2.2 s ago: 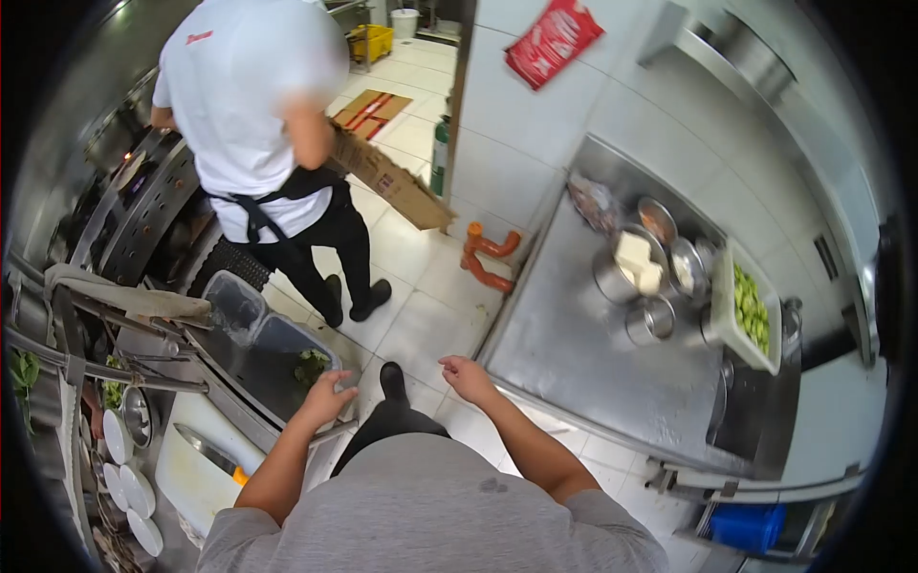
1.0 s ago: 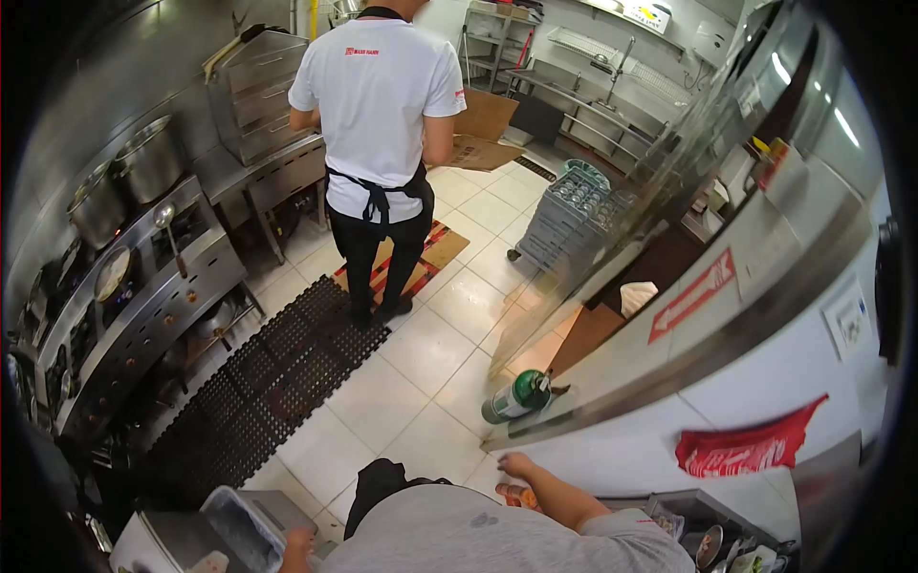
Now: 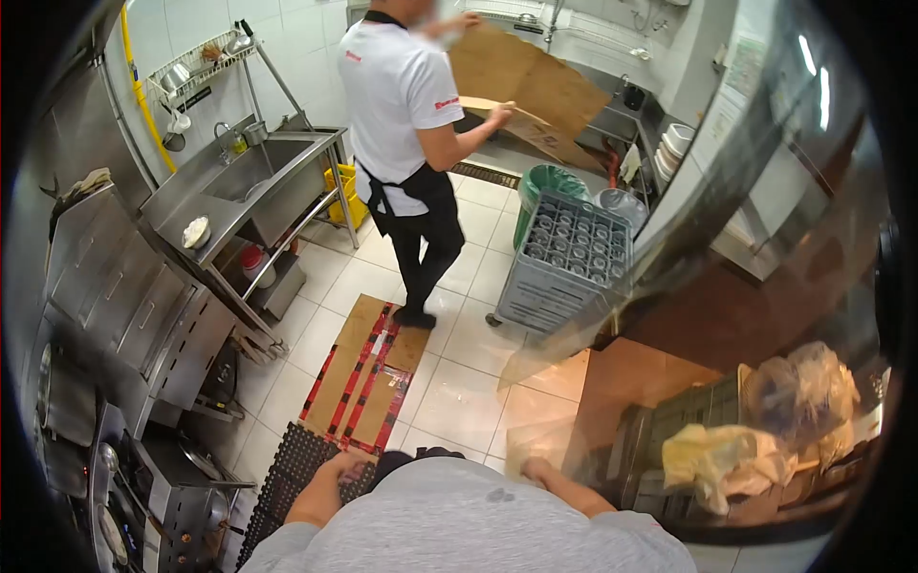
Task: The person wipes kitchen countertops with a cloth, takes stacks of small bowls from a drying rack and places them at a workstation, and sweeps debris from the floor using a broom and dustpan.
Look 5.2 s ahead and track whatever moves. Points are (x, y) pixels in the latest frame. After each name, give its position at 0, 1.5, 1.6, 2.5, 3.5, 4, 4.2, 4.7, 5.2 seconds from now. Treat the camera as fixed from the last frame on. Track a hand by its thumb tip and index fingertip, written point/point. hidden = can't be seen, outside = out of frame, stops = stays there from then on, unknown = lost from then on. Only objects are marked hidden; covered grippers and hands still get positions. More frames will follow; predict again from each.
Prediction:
left hand: (362, 461)/(361, 466) (410, 165)/(410, 166) (431, 152)/(430, 155) (474, 120)/(471, 122) (589, 58)/(590, 57) (636, 51)/(636, 49) (634, 55)/(634, 51) (634, 53)/(633, 49) (625, 44)/(628, 47)
right hand: (521, 471)/(524, 469) (459, 231)/(461, 234) (468, 266)/(469, 271) (548, 169)/(547, 171) (632, 60)/(634, 58) (642, 56)/(639, 51) (641, 56)/(640, 52) (642, 57)/(640, 52) (645, 46)/(648, 45)

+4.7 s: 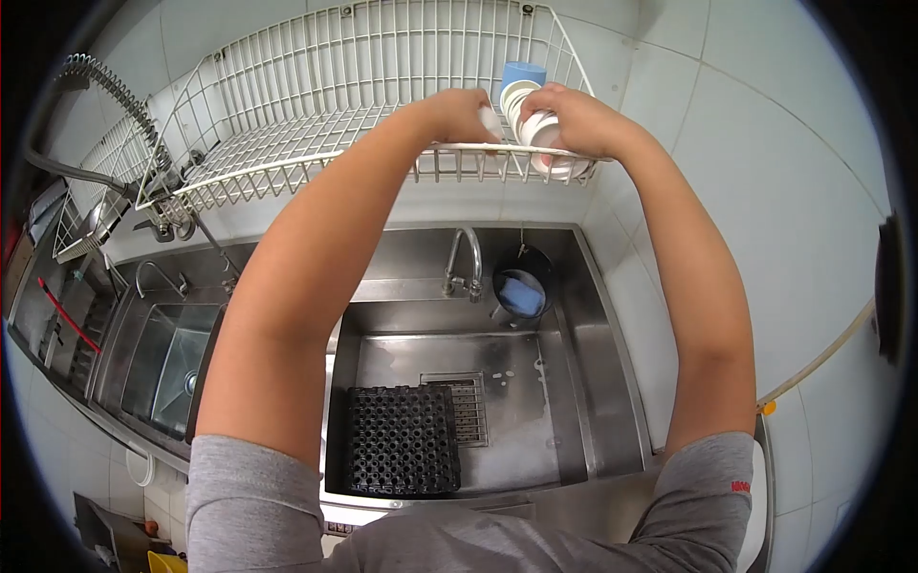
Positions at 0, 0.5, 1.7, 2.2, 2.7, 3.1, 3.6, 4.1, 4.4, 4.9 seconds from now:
stack of small white sauce dishes: (492, 126) (404, 217) (422, 463) (420, 451) (416, 436) (415, 434) (408, 438) (413, 437) (376, 446) (360, 446)
short stack of small white dishes: (549, 140) (582, 81) (437, 451) (434, 436) (431, 416) (422, 416) hidden hidden hidden hidden
single small white dish: hidden hidden hidden (454, 471) (457, 455) (429, 476) stops
left hand: (490, 154)/(485, 112) (354, 177)/(419, 174) (415, 445)/(435, 442) (413, 435)/(430, 428) (407, 420)/(428, 414) (404, 417)/(424, 413) (392, 419)/(418, 424) (387, 419)/(398, 426) (371, 448)/(382, 432) (352, 447)/(360, 429)
right hand: (553, 160)/(531, 122) (580, 78)/(592, 58) (432, 451)/(447, 437) (438, 434)/(449, 407) (428, 414)/(435, 397) (421, 418)/(426, 395) (410, 449)/(404, 415) (403, 429)/(405, 423) (384, 427)/(380, 427) (425, 482)/(427, 456)

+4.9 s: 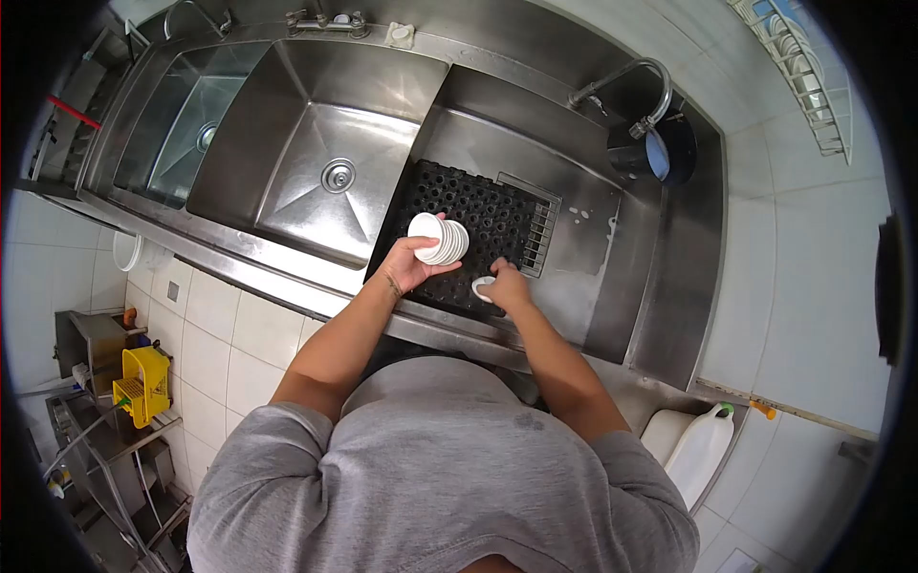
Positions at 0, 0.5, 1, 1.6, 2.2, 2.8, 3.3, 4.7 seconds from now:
stack of small white sauce dishes: (438, 239) (431, 244) (445, 245) (446, 257) (419, 264) (418, 267) (424, 268) (419, 275)
stack of white bowls: (793, 54) (793, 54) (793, 54) (792, 48) (784, 42) (784, 42) (785, 44) (771, 38)
left hand: (436, 239)/(447, 217) (429, 237)/(441, 224) (416, 213)/(462, 226) (430, 258)/(459, 233) (400, 267)/(427, 238) (400, 268)/(426, 242) (408, 271)/(435, 244) (404, 278)/(425, 250)
right hand: (482, 301)/(493, 271) (482, 312)/(486, 279) (438, 268)/(452, 218) unknown

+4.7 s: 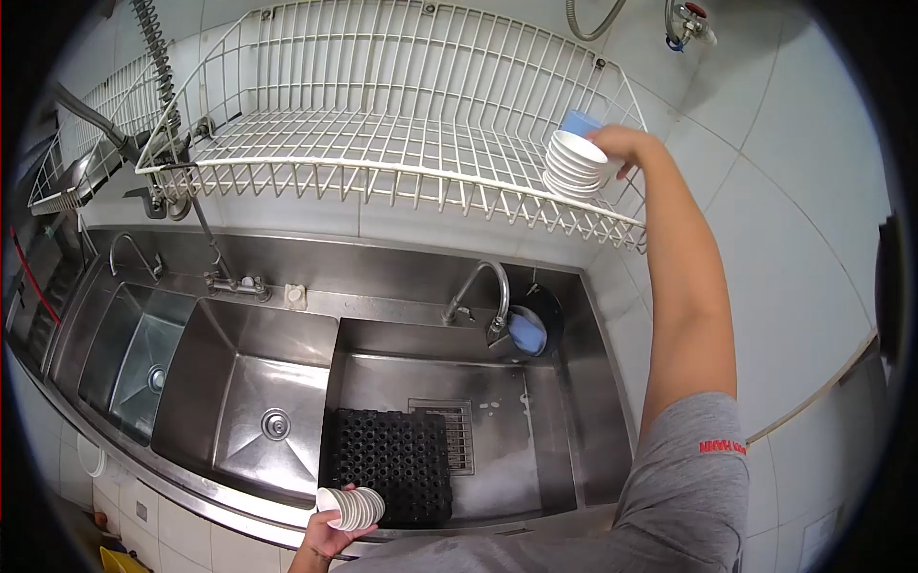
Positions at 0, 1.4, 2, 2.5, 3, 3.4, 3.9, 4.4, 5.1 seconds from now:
stack of small white sauce dishes: (351, 509) (362, 543) (354, 553) (342, 540) (331, 533) (332, 524) (333, 517) (345, 522) outside
stack of white bowls: (575, 165) (496, 168) (496, 167) (502, 169) (512, 171) (506, 171) (578, 136) (631, 248) outside
left hand: (339, 513)/(352, 489) (350, 554)/(358, 520) (343, 564)/(348, 529) (331, 550)/(339, 517) (318, 542)/(329, 511) (319, 530)/(332, 501) (321, 522)/(335, 494) (329, 530)/(345, 497) unknown
right hand: (582, 157)/(579, 145) (514, 197)/(512, 163) (496, 172)/(486, 134) (503, 180)/(506, 154) (514, 189)/(519, 165) (510, 193)/(513, 166) (568, 123)/(571, 132) (679, 235)/(629, 202) outside/(205, 571)

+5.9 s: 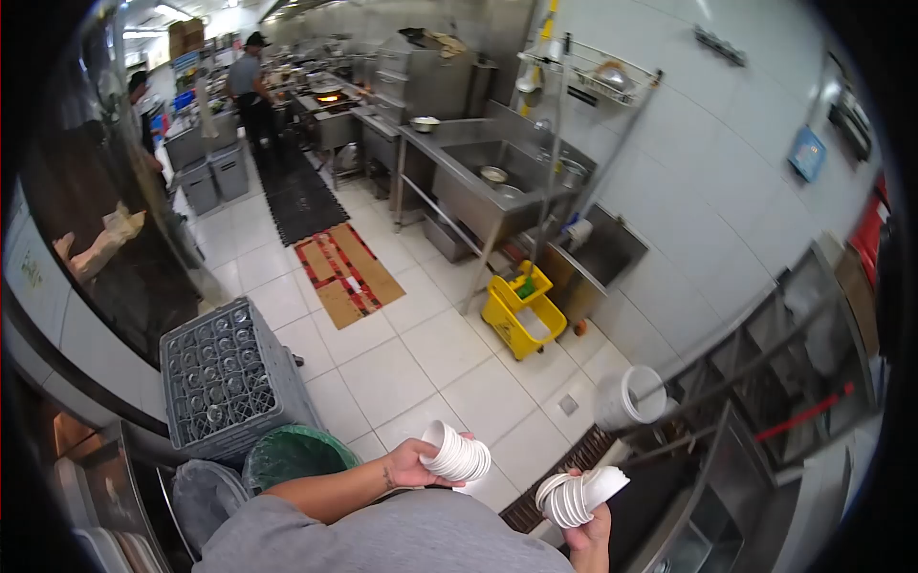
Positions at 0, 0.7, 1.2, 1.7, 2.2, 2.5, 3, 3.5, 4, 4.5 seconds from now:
stack of small white sauce dishes: (456, 454) (342, 256) (324, 174) (285, 138) (279, 115) (264, 114) (251, 98) (220, 113) (196, 119) (175, 127)
stack of white bowls: (578, 496) (438, 226) (382, 149) (334, 116) (311, 94) (294, 87) (276, 84) (236, 91) (214, 101) (191, 107)
left hand: (437, 451)/(470, 440) (330, 253)/(345, 248) (314, 172)/(325, 171) (277, 137)/(284, 138) (273, 113)/(278, 115) (258, 113)/(262, 113) (246, 97)/(250, 98) (217, 113)/(218, 115) (192, 119)/(194, 120) (172, 127)/(173, 128)
right hand: (589, 491)/(584, 475) (446, 218)/(437, 222) (387, 143)/(381, 147) (337, 111)/(333, 113) (314, 90)/(311, 93) (296, 84)/(293, 85) (279, 80)/(276, 84) (238, 87)/(235, 92) (217, 97)/(213, 103) (193, 103)/(189, 110)

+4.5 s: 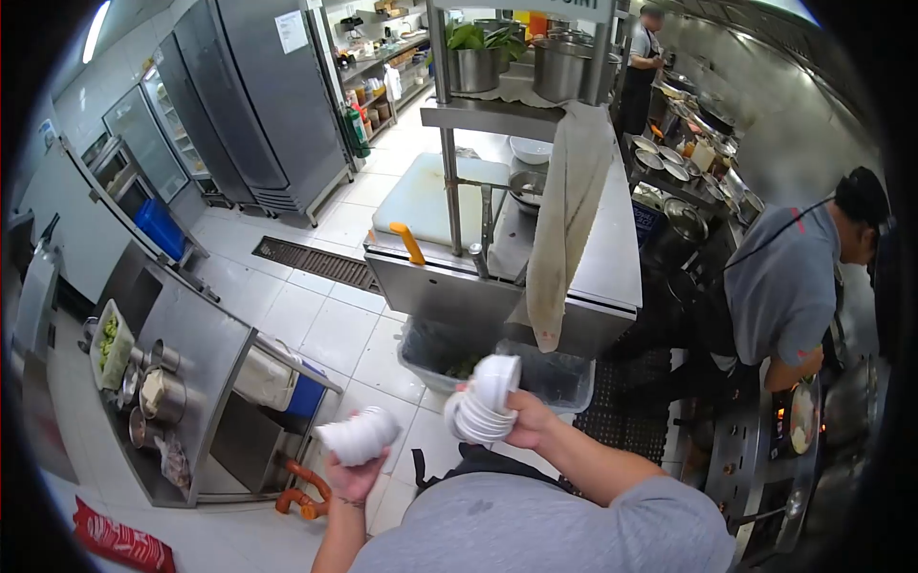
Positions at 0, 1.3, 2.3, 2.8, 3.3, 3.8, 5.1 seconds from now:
stack of small white sauce dishes: (359, 435) (270, 228) (319, 126) (333, 107) (368, 71) (380, 64) (414, 48)
stack of white bowls: (483, 403) (304, 188) (346, 113) (363, 74) (387, 59) (407, 45) (421, 37)
left hand: (340, 442)/(353, 415) (258, 228)/(275, 221) (309, 124)/(326, 126) (327, 104)/(336, 105) (361, 69)/(372, 70) (375, 62)/(381, 63) (413, 46)/(417, 47)
right hand: (504, 392)/(468, 386) (309, 177)/(306, 183) (349, 107)/(351, 110) (368, 68)/(365, 74) (390, 55)/(390, 59) (409, 42)/(409, 45) (421, 35)/(424, 38)

